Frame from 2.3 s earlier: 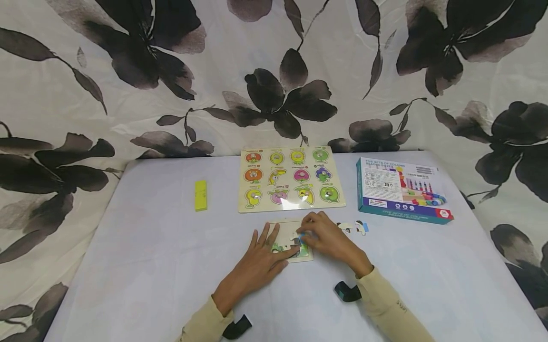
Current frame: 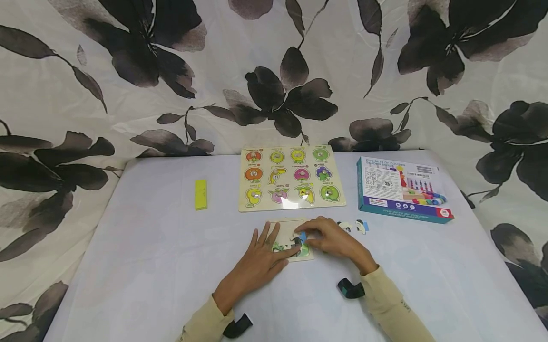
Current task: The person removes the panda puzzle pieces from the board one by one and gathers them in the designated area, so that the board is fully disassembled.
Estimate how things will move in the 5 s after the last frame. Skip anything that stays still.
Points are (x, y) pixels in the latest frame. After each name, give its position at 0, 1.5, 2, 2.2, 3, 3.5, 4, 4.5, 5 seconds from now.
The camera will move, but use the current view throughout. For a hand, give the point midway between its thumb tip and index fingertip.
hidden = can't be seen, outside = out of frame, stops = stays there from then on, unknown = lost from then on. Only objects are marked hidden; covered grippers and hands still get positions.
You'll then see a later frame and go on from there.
blue and white panda puzzle piece: (300, 237) (361, 234) (369, 244) stops
right hand: (292, 237) (355, 234) (364, 242) (363, 242) (361, 241) (326, 229) (279, 238) (273, 238) (273, 239)

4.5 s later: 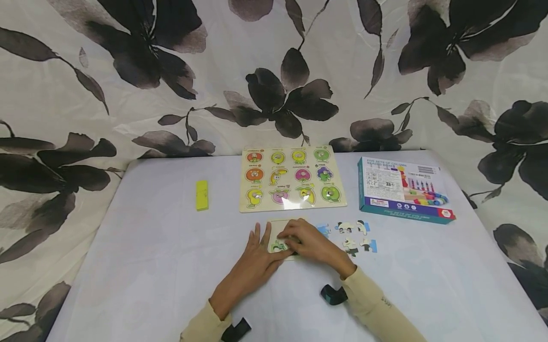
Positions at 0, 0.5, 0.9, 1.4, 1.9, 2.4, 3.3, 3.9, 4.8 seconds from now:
light green corner puzzle piece: (278, 248) (278, 248) (279, 246) (276, 245) (290, 236) (328, 246) (335, 268) stops
right hand: (274, 239) (274, 239) (273, 240) (270, 240) (283, 229) (320, 239) (327, 261) (328, 261) (286, 240)

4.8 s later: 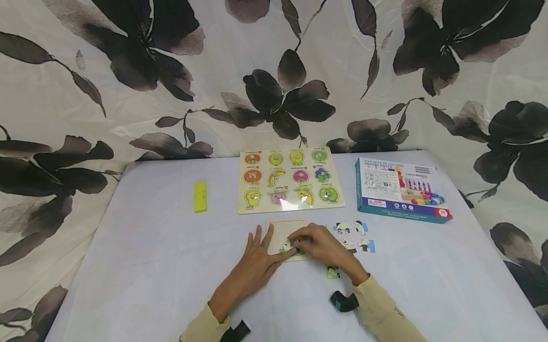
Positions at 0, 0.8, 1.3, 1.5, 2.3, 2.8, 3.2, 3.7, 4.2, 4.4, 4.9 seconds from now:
black and green panda puzzle piece: (288, 247) (288, 249) (288, 250) (288, 250) (298, 241) (330, 246) (352, 258) (355, 268) stops
right hand: (284, 241) (285, 241) (283, 242) (283, 243) (293, 234) (325, 240) (348, 253) (348, 260) (347, 259) (346, 256) (304, 239)

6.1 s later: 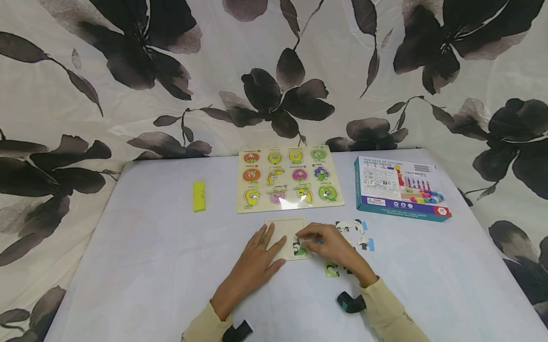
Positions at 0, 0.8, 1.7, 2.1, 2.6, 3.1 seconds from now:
green corner piece with panda paw: (300, 247) (299, 247) (325, 242) (352, 245) (370, 259) (372, 264)
right hand: (291, 240) (290, 240) (317, 231) (345, 234) (361, 248) (360, 253)

